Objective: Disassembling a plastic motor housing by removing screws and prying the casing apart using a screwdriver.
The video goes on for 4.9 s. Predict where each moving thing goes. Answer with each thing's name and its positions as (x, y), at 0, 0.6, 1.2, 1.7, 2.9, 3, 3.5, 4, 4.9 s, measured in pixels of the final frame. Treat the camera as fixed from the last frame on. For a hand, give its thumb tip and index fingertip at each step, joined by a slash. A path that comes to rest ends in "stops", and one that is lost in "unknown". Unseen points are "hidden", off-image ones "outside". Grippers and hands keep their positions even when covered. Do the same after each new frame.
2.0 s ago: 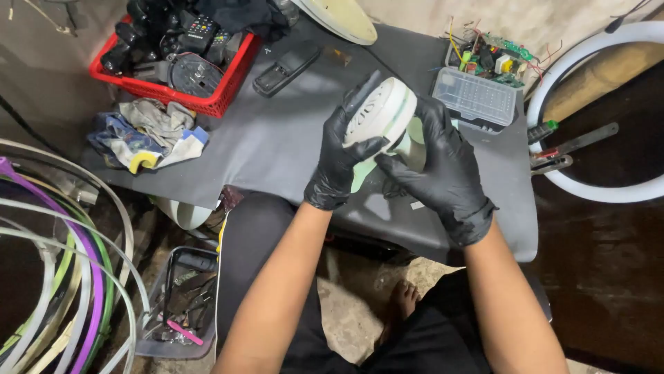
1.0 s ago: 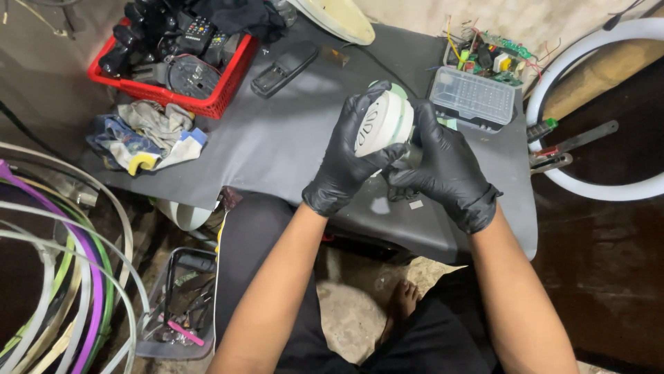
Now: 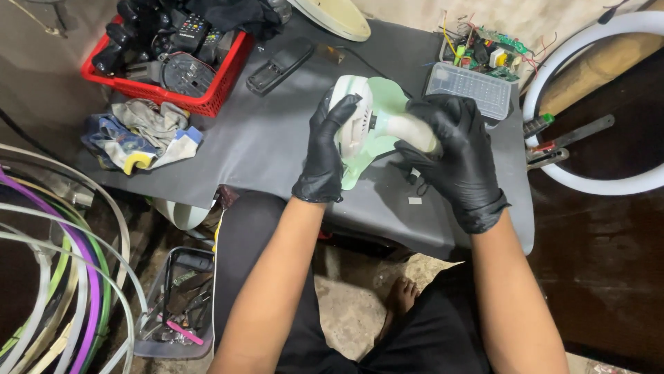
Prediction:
white and green fan motor housing: (373, 121) (373, 114) (372, 120) (372, 118) (373, 123) (369, 121) (343, 106) (354, 107) (360, 102)
black and silver screwdriver: (414, 175) (414, 175) (414, 175) (414, 175) (414, 175) (414, 175) (414, 175) (420, 166) (390, 143)
left hand: (349, 100)/(345, 82) (329, 95)/(328, 81) (358, 115)/(340, 76) (386, 124)/(352, 74) (370, 98)/(348, 82) (359, 95)/(340, 79) (298, 79)/(298, 74) (306, 89)/(307, 82) (321, 96)/(312, 80)
right hand: (391, 149)/(409, 106) (401, 151)/(431, 96) (387, 164)/(415, 100) (379, 154)/(395, 114) (384, 148)/(392, 111) (383, 152)/(401, 115) (440, 143)/(436, 139) (417, 147)/(434, 156) (412, 156)/(410, 142)

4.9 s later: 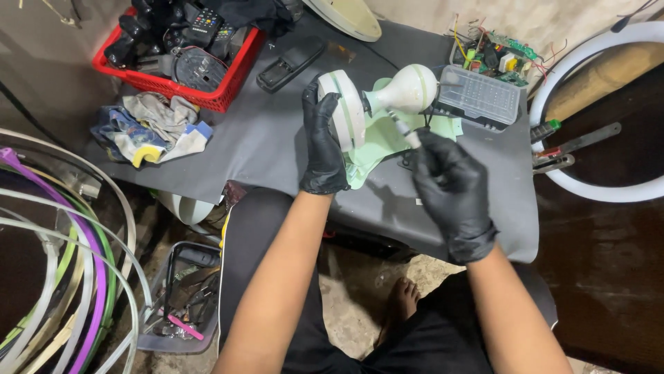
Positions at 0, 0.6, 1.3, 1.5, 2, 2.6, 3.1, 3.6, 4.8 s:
white and green fan motor housing: (369, 102) (371, 101) (374, 103) (376, 105) (383, 110) (378, 109) (377, 108) (377, 106) (385, 107)
black and silver screwdriver: (412, 139) (395, 146) (393, 150) (395, 149) (400, 148) (404, 145) (402, 146) (401, 148) (406, 157)
left hand: (330, 95)/(321, 79) (332, 97)/(320, 71) (349, 105)/(323, 67) (351, 105)/(327, 69) (350, 102)/(336, 74) (337, 88)/(334, 81) (331, 93)/(334, 84) (333, 99)/(327, 75) (362, 116)/(334, 71)
right hand: (421, 157)/(419, 143) (404, 160)/(401, 143) (400, 168)/(395, 145) (404, 169)/(394, 145) (412, 169)/(410, 152) (409, 158)/(413, 148) (405, 158)/(406, 155) (407, 162)/(407, 152) (412, 173)/(404, 177)

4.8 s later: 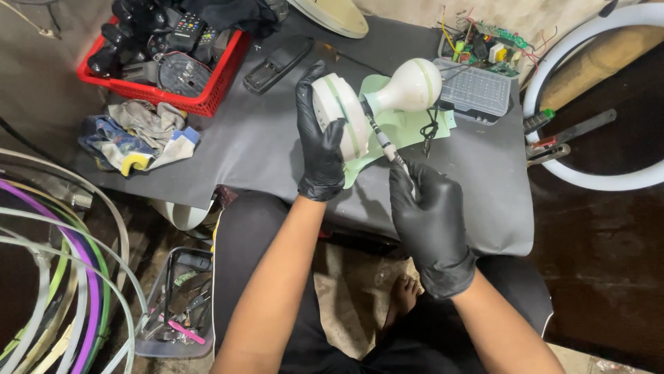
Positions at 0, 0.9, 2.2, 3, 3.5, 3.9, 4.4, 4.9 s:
white and green fan motor housing: (369, 104) (357, 102) (362, 103) (361, 106) (355, 104) (354, 106) (354, 105) (349, 103)
left hand: (347, 115)/(316, 71) (344, 121)/(301, 70) (344, 123)/(309, 76) (349, 125)/(313, 80) (346, 122)/(311, 83) (340, 121)/(309, 82) (338, 120)/(304, 79) (329, 119)/(297, 78)
right hand: (398, 170)/(391, 174) (406, 158)/(405, 141) (391, 171)/(385, 155) (400, 161)/(394, 162) (388, 169)/(381, 144) (390, 166)/(394, 184) (385, 161)/(388, 150) (384, 159)/(392, 154)

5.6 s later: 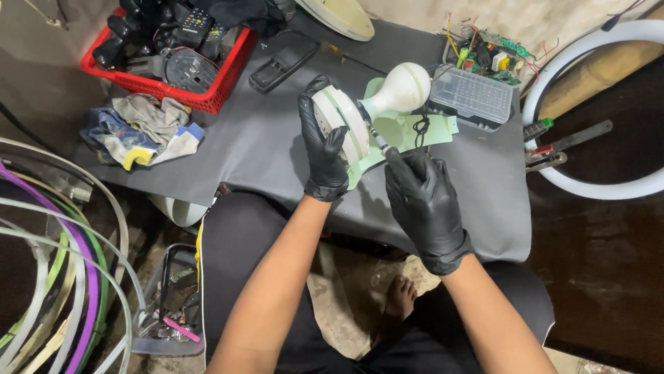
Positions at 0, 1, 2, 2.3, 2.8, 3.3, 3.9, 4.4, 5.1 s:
right hand: (391, 167)/(385, 153) (397, 162)/(393, 168) (390, 165)/(386, 159) (392, 162)/(394, 166) (391, 161)/(393, 154) (390, 164)/(401, 136) (390, 161)/(395, 154) (396, 161)/(396, 154) (394, 156)/(403, 150)

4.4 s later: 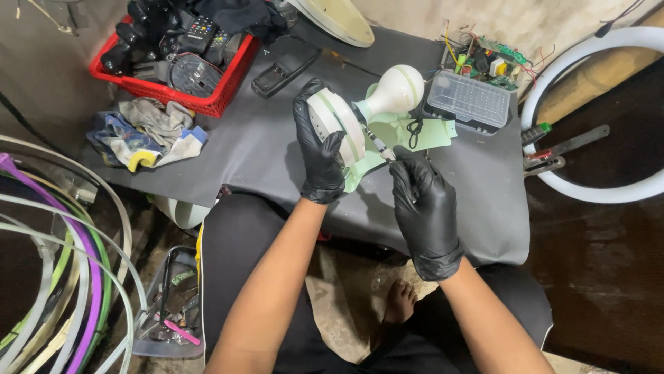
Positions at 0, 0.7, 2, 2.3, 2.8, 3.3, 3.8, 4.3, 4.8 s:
right hand: (395, 164)/(395, 158) (393, 159)/(402, 153) (391, 166)/(396, 151) (383, 173)/(385, 156) (394, 158)/(393, 152) (386, 169)/(386, 159) (388, 164)/(393, 176) (396, 166)/(398, 184) (389, 161)/(394, 154)

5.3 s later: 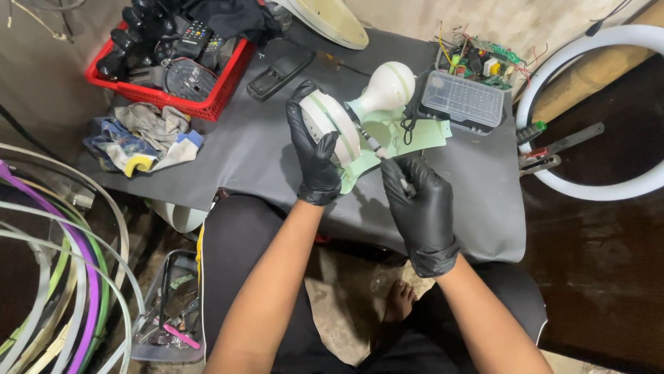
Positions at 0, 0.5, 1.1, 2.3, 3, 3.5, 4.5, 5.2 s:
right hand: (386, 161)/(391, 175) (392, 162)/(400, 187) (383, 164)/(393, 171) (387, 165)/(397, 172) (390, 162)/(395, 171) (385, 165)/(390, 169) (388, 164)/(395, 162) (383, 167)/(391, 159)

